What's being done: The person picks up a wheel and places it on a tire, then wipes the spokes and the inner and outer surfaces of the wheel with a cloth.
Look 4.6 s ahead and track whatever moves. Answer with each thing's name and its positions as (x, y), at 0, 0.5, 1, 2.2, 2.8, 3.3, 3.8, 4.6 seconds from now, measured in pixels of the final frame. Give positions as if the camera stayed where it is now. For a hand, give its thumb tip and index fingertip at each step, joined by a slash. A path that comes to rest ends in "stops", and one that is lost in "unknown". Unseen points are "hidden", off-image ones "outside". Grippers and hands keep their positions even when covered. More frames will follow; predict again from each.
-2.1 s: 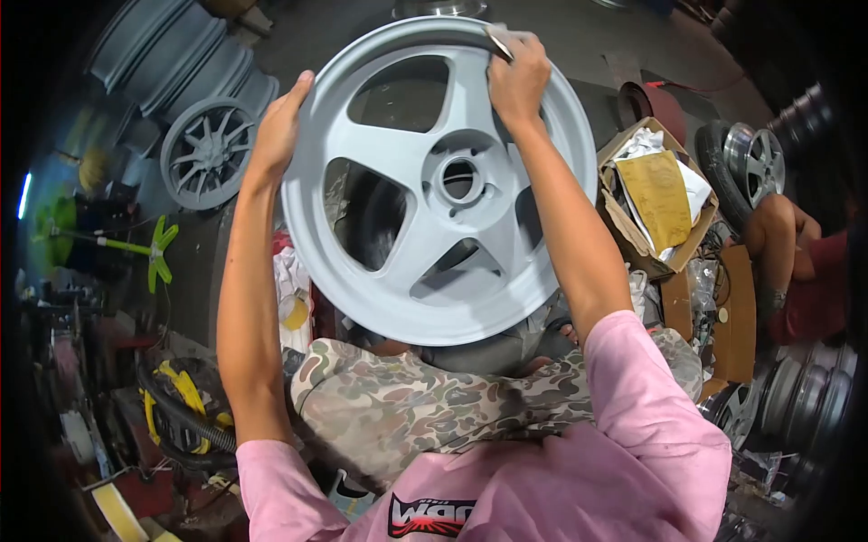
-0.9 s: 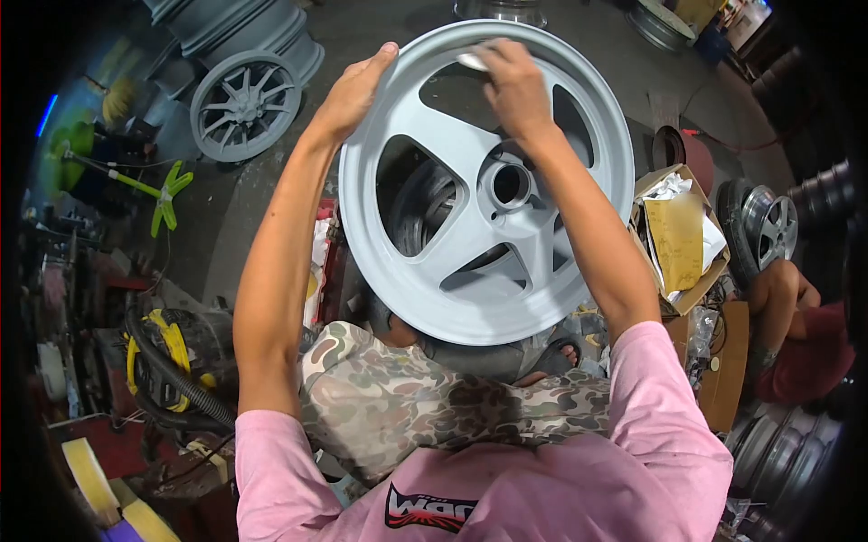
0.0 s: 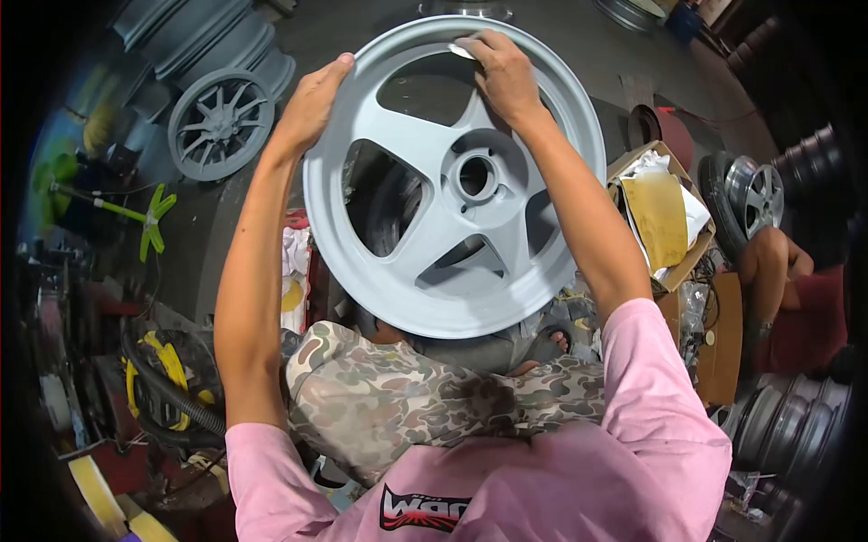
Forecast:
small white and yellow sanding cloth: (462, 49) (573, 217) (569, 167) (571, 131) (521, 74) (499, 61) (485, 61) (376, 150)
left hand: (352, 55)/(371, 67) (367, 62)/(376, 69) (368, 83)/(360, 81) (377, 83)/(369, 82) (376, 83)/(371, 81) (379, 63)/(380, 76) (383, 58)/(384, 78) (381, 53)/(386, 78)
right hand: (484, 66)/(469, 40) (568, 225)/(566, 218) (562, 173)/(562, 165) (569, 135)/(570, 125) (531, 80)/(526, 64) (499, 72)/(488, 56) (490, 75)/(471, 53) (398, 164)/(367, 145)

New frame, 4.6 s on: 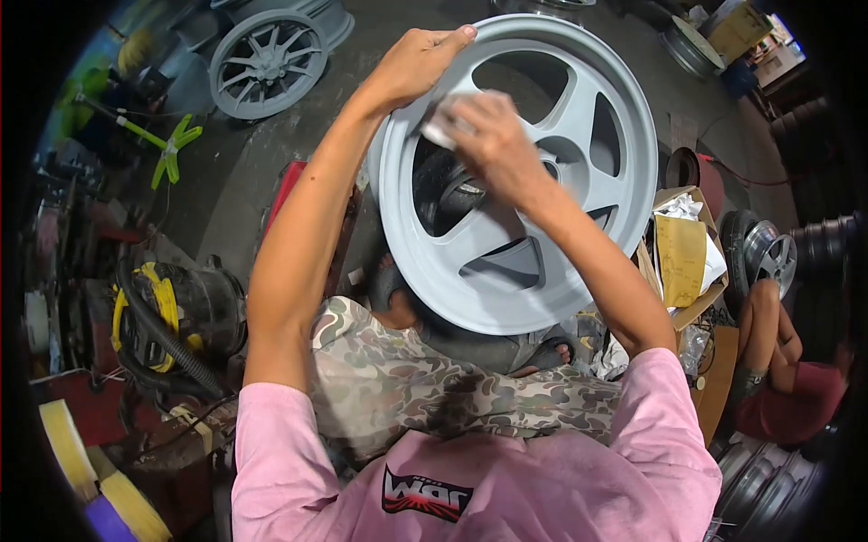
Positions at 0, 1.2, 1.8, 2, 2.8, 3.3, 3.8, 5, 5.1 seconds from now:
light gray five-spoke wheel: (518, 175) (517, 179) (510, 177) (511, 176) (519, 175) (522, 174) (526, 184) (554, 237) (544, 232)
small white and yellow sanding cloth: (442, 127) (436, 250) (448, 261) (499, 218) (502, 102) (577, 77) (569, 232) (557, 291) (581, 263)
left hand: (476, 30)/(468, 57) (465, 32)/(459, 49) (436, 31)/(437, 46) (436, 30)/(440, 47) (446, 29)/(450, 42) (447, 28)/(445, 45) (471, 79)/(449, 55) (521, 340)/(540, 316) (512, 340)/(527, 316)
right hand: (460, 148)/(435, 120) (456, 279)/(443, 264) (458, 281)/(442, 254) (497, 247)/(484, 223) (484, 130)/(482, 103) (565, 89)/(567, 75) (554, 245)/(560, 225) (557, 306)/(563, 288) (575, 285)/(579, 264)

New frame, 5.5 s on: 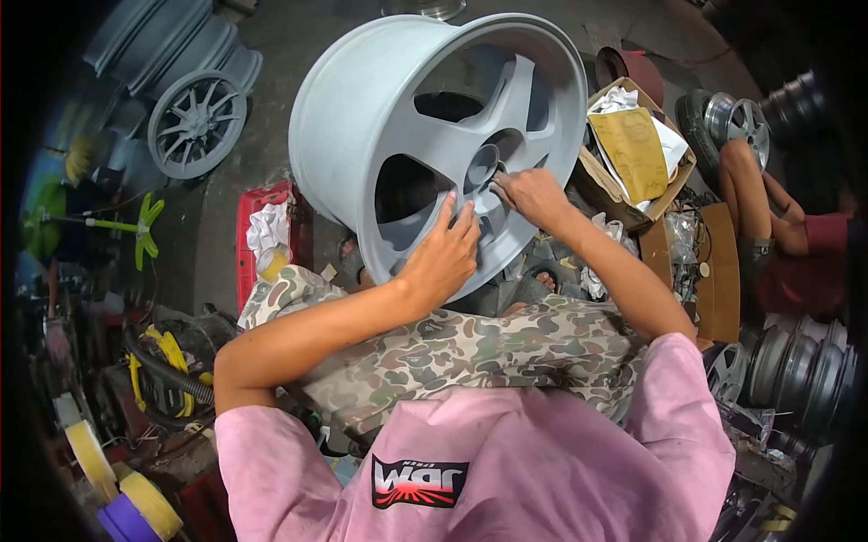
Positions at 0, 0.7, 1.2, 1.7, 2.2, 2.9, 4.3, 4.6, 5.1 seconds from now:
light gray five-spoke wheel: (446, 154) (451, 150) (462, 141) (466, 140) (464, 142) (461, 144) (448, 149) (450, 152) (435, 156)
small white and yellow sanding cloth: (499, 183) (475, 187) (475, 182) (496, 155) (509, 149) (483, 165) (497, 210) (520, 177) (493, 156)
left hand: (460, 258)/(467, 230) (472, 301)/(465, 277) (475, 297)/(474, 275) (474, 293)/(472, 272) (473, 293)/(470, 271) (476, 293)/(473, 273) (472, 253)/(472, 228) (476, 263)/(470, 241) (386, 94)/(378, 41)
right hand: (499, 192)/(502, 179) (458, 184)/(465, 207) (476, 164)/(462, 181) (497, 141)/(493, 159) (518, 139)/(512, 134) (475, 175)/(476, 188) (500, 219)/(495, 220) (517, 190)/(514, 175) (491, 163)/(478, 181)

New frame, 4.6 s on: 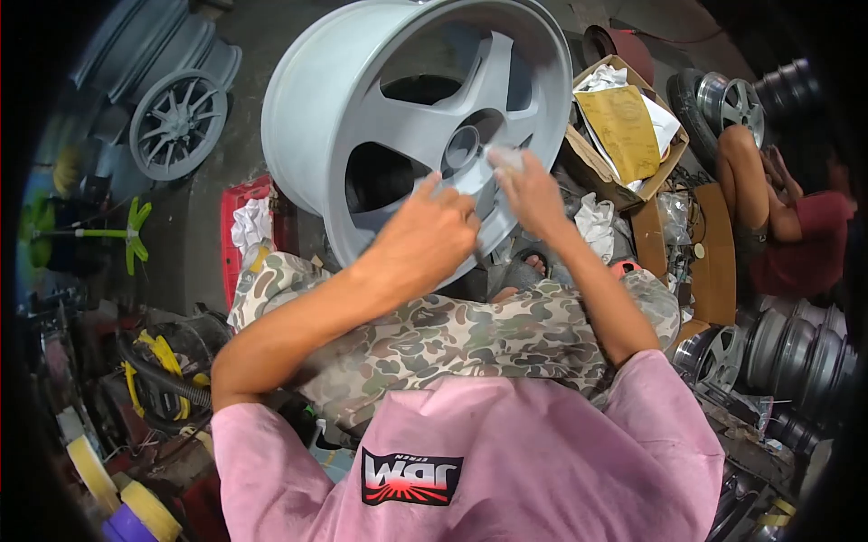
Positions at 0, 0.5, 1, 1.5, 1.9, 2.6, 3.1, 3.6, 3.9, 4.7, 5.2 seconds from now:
light gray five-spoke wheel: (427, 135) (403, 141) (413, 139) (410, 132) (412, 132) (417, 133) (396, 146) (394, 154) (379, 159) (414, 148) (423, 138)
small white and yellow sanding cloth: (503, 159) (474, 138) (507, 115) (498, 56) (459, 103) (447, 59) (436, 146) (434, 176) (404, 146) (434, 246) (534, 113)
left hand: (459, 250)/(452, 227) (347, 79)/(336, 25) (371, 112)/(368, 53) (366, 116)/(369, 64) (364, 108)/(370, 60) (363, 106)/(369, 58) (364, 105)/(367, 65) (366, 105)/(365, 69) (362, 107)/(361, 69) (371, 107)/(370, 68) (373, 96)/(362, 52)
right hand: (500, 173)/(497, 157) (472, 145)/(460, 165) (504, 138)/(491, 119) (497, 82)/(489, 65) (457, 121)/(458, 133) (442, 38)/(448, 47) (430, 164)/(422, 176) (447, 206)/(431, 184) (419, 165)/(409, 155) (431, 251)/(438, 259) (529, 116)/(525, 115)

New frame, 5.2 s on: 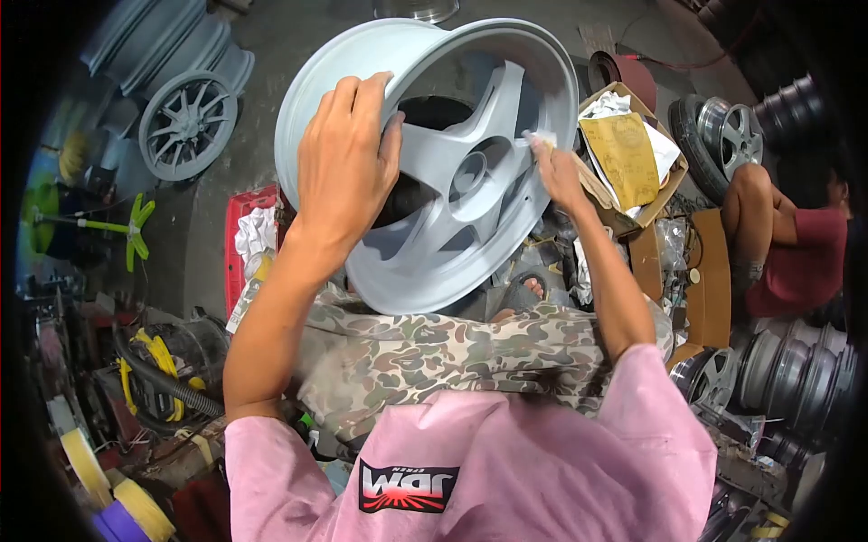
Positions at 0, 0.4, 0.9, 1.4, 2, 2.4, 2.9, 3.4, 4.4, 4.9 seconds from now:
light gray five-spoke wheel: (438, 163) (441, 155) (441, 156) (433, 162) (421, 154) (400, 140) (401, 135) (394, 139) stops
small white and yellow sanding cloth: (540, 140) (529, 140) (553, 112) (551, 92) (535, 174) (514, 162) (487, 174) (489, 149) (455, 225) (431, 245)
left hand: (392, 119)/(386, 75) (390, 119)/(389, 75) (394, 115)/(396, 73) (384, 126)/(394, 78) (324, 72)/(307, 58) (292, 63)/(267, 63) (284, 84)/(267, 81) (271, 87)/(262, 88) stops
right hand: (535, 142)/(530, 141) (523, 135)/(521, 158) (559, 102)/(569, 107) (547, 105)/(545, 92) (536, 189)/(530, 174) (519, 177)/(510, 164) (484, 163)/(476, 178) (489, 133)/(485, 144) (454, 246)/(455, 228) (431, 259)/(435, 245)

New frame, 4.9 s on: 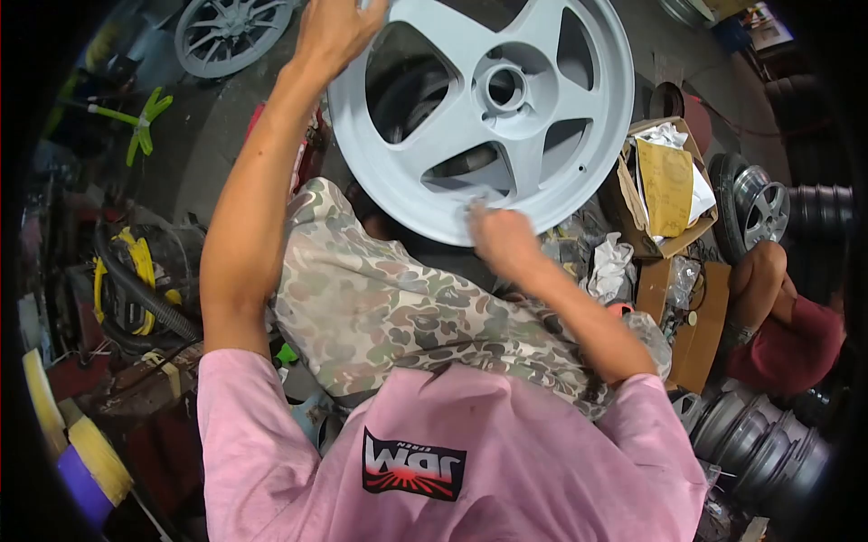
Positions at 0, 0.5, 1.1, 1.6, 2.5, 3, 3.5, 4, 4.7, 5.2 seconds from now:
small white and yellow sanding cloth: (476, 209) (488, 155) (505, 169) (500, 162) (411, 196) (536, 204) (554, 185) (513, 150) (525, 123) (500, 108)
right hand: (473, 223)/(478, 211) (495, 144)/(485, 154) (529, 183)/(507, 154) (521, 171)/(497, 147) (406, 216)/(404, 200) (527, 223)/(531, 205) (550, 206)/(552, 187) (510, 172)/(516, 145) (519, 138)/(521, 122) (486, 112)/(495, 114)

